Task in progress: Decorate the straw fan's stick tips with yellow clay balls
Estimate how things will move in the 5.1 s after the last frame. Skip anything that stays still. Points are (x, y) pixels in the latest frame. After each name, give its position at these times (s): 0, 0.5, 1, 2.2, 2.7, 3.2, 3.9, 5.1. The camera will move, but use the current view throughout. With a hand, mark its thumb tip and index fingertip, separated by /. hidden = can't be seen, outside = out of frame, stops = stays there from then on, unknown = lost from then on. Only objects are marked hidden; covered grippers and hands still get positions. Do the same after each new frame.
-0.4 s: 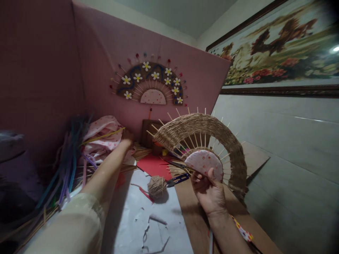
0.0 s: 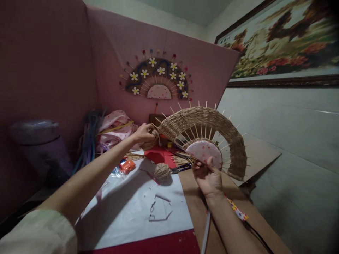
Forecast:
woven straw fan with pink center: (203, 134) (198, 137) (193, 139) (191, 140) (172, 155) (158, 163) (151, 173) (149, 173)
ball of jute twine: (150, 138) (145, 173) (144, 175) (143, 177) hidden hidden hidden hidden
left hand: (152, 137)/(154, 131) (144, 176)/(148, 168) (141, 168)/(140, 158) (131, 160)/(133, 158) (148, 181)/(156, 169) (148, 183)/(159, 173) (147, 200)/(156, 184) (151, 202)/(158, 186)
right hand: (210, 156)/(205, 157) (202, 157)/(201, 160) (193, 161)/(194, 162) (189, 164)/(192, 163) unknown

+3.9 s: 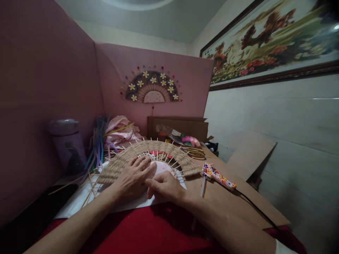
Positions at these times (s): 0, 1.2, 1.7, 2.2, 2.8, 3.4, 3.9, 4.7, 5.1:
woven straw fan with pink center: (151, 157) (149, 158) (143, 158) (144, 158) (143, 158) (136, 153) (139, 158) (140, 158) (141, 155)
left hand: (149, 179)/(156, 166) (153, 180)/(158, 168) (148, 182)/(151, 166) (145, 181)/(152, 165) (146, 181)/(151, 166) (148, 177)/(148, 161) (147, 180)/(149, 163) (151, 185)/(150, 169) (150, 184)/(151, 167)
right hand: (144, 180)/(149, 197) (141, 190)/(148, 203) (142, 192)/(148, 204) (142, 193)/(148, 204) (142, 193)/(147, 204) (141, 194)/(147, 204) (141, 194)/(147, 204) (171, 133)/(168, 141) (163, 139)/(164, 139)

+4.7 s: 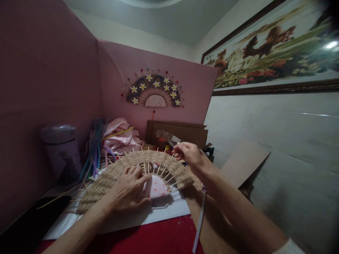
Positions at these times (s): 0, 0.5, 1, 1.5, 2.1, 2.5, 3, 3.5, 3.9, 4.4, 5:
yellow clay in clear plastic bag: hidden hidden hidden (166, 142) (168, 158) (160, 170) (159, 175) stops
left hand: (152, 201)/(151, 182) (151, 200)/(152, 179) (150, 203)/(152, 179) (151, 199)/(151, 177) (147, 177)/(148, 166) (162, 182)/(164, 161) (156, 183)/(162, 164) (151, 179)/(159, 163) (152, 179)/(159, 162) (155, 181)/(159, 162) (153, 182)/(159, 163)
right hand: (174, 144)/(171, 151) (163, 146)/(164, 145) (168, 154)/(166, 151) (168, 145)/(166, 143) (170, 161)/(175, 164) (158, 177)/(165, 182) (164, 176)/(163, 182) (164, 179)/(161, 186) (164, 181)/(162, 186) (163, 182)/(161, 187) (162, 184)/(161, 189)

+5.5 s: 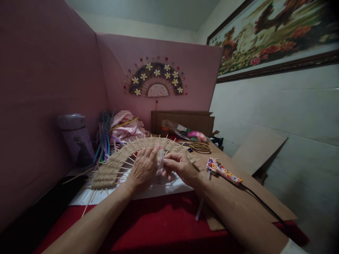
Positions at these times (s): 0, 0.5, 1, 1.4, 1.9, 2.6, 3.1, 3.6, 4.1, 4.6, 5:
yellow clay in clear plastic bag: (160, 157) (159, 155) (162, 147) (167, 152) (169, 152) (159, 154) stops
left hand: (157, 163)/(160, 145) (156, 162)/(161, 145) (157, 159)/(158, 151) (166, 164)/(165, 163) (162, 163)/(166, 164) (159, 163)/(160, 168) (162, 163)/(162, 168) (161, 163)/(162, 166) (160, 164)/(159, 171) stops
right hand: (163, 161)/(162, 165) (162, 161)/(163, 166) (171, 156)/(172, 159) (167, 164)/(165, 164) (166, 164)/(164, 166) (167, 164)/(165, 168) (166, 163)/(163, 163) (166, 164)/(163, 166) (166, 164)/(163, 167) (166, 163)/(165, 168) (167, 164)/(166, 168)

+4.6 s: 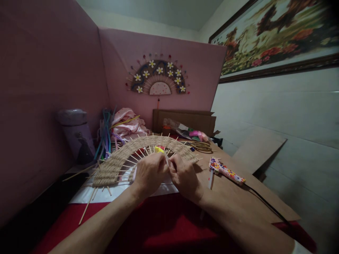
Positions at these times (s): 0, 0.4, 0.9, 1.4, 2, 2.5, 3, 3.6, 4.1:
yellow clay in clear plastic bag: (160, 152) (160, 152) (159, 152) (160, 154) (157, 152) (171, 142) (178, 138) (161, 154) (161, 156)
left hand: (162, 163)/(162, 168) (162, 162)/(161, 168) (162, 160)/(161, 167) (162, 159)/(160, 167) (175, 168)/(180, 167) (180, 184)/(185, 193) (163, 160)/(161, 169) (165, 153)/(162, 149) (165, 154)/(162, 151)
right hand: (170, 161)/(169, 166) (171, 161)/(169, 166) (173, 159)/(172, 159) (172, 161)/(164, 157) (170, 164)/(162, 165) (180, 149)/(175, 143) (185, 142)/(184, 138) (173, 157)/(170, 149) (172, 157)/(168, 150)

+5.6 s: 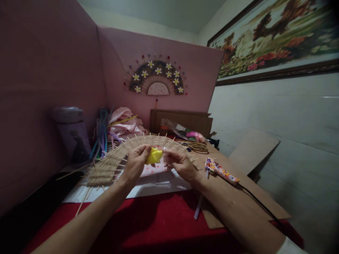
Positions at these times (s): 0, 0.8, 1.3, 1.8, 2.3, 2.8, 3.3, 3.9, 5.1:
right hand: (164, 160)/(160, 151) (167, 166)/(158, 151) (166, 169)/(157, 152) (168, 167)/(159, 152) (173, 173)/(158, 151) (173, 169)/(161, 155) (168, 170)/(160, 154) (167, 160)/(163, 151) (167, 159)/(164, 157)

